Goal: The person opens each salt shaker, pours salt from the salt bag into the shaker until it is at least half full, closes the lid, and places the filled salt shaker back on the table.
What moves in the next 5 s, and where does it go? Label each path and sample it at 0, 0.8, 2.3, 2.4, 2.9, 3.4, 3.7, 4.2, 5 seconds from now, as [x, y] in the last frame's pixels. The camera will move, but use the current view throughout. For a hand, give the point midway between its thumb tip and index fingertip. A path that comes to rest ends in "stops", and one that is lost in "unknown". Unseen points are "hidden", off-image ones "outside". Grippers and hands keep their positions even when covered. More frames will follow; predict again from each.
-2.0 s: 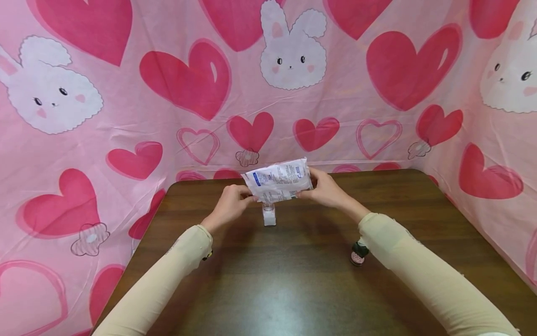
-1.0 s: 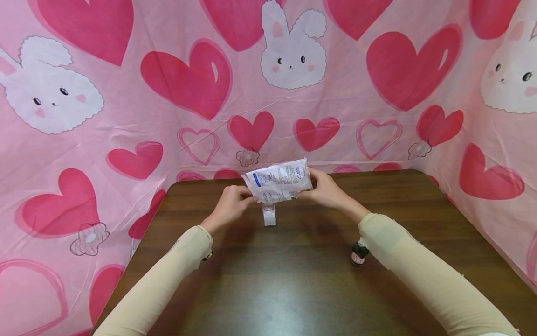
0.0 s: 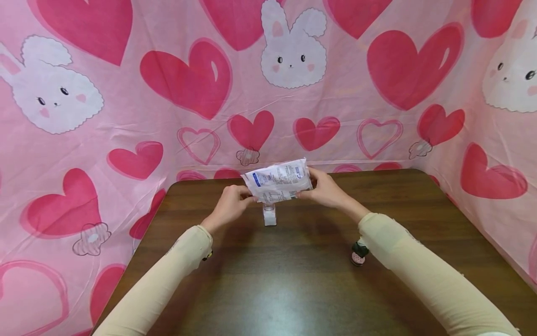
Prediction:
white salt bag with blue print: [279, 181] [278, 182] [279, 183] [279, 182] [283, 184] [288, 187] [292, 187] [296, 190] [303, 192]
left hand: [257, 198] [257, 199] [257, 199] [257, 199] [259, 197] [260, 193] [261, 191] [266, 184] [280, 173]
right hand: [296, 185] [296, 186] [297, 188] [297, 188] [299, 191] [301, 196] [302, 201] [302, 207] [306, 212]

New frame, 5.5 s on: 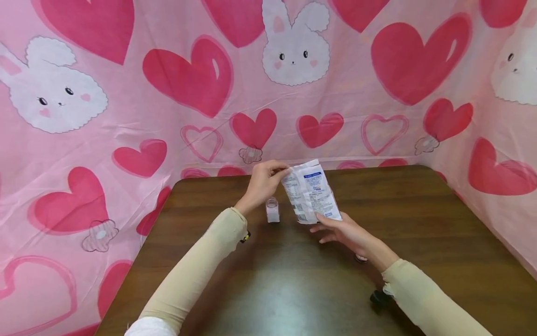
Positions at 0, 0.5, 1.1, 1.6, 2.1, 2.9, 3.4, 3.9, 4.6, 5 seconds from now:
white salt bag with blue print: [310, 192] [318, 196] [316, 201] [321, 210] [327, 213] [333, 212] [335, 201] [342, 199] [352, 199] [352, 199]
left hand: [291, 170] [301, 169] [309, 172] [318, 177] [325, 183] [326, 180] [335, 198] [345, 194] [353, 193] [350, 194]
right hand: [315, 213] [322, 223] [322, 230] [325, 215] [327, 200] [336, 190] [339, 186] [345, 186] [356, 187] [359, 187]

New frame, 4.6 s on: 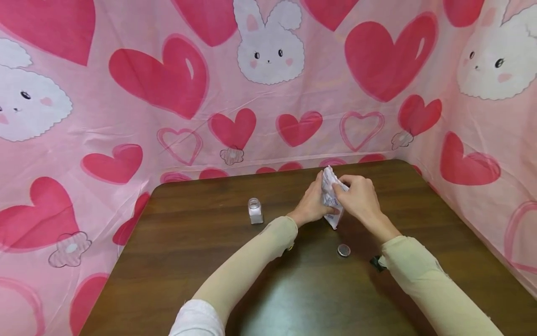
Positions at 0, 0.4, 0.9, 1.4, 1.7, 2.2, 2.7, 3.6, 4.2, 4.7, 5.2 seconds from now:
left hand: [333, 190] [331, 191] [329, 195] [330, 198] [330, 197] [330, 197] [329, 198] [324, 218] [294, 223] [277, 224] [257, 220]
right hand: [335, 184] [338, 184] [341, 185] [343, 186] [343, 181] [347, 179] [348, 178] [350, 179] [349, 181] [342, 191] [340, 203]

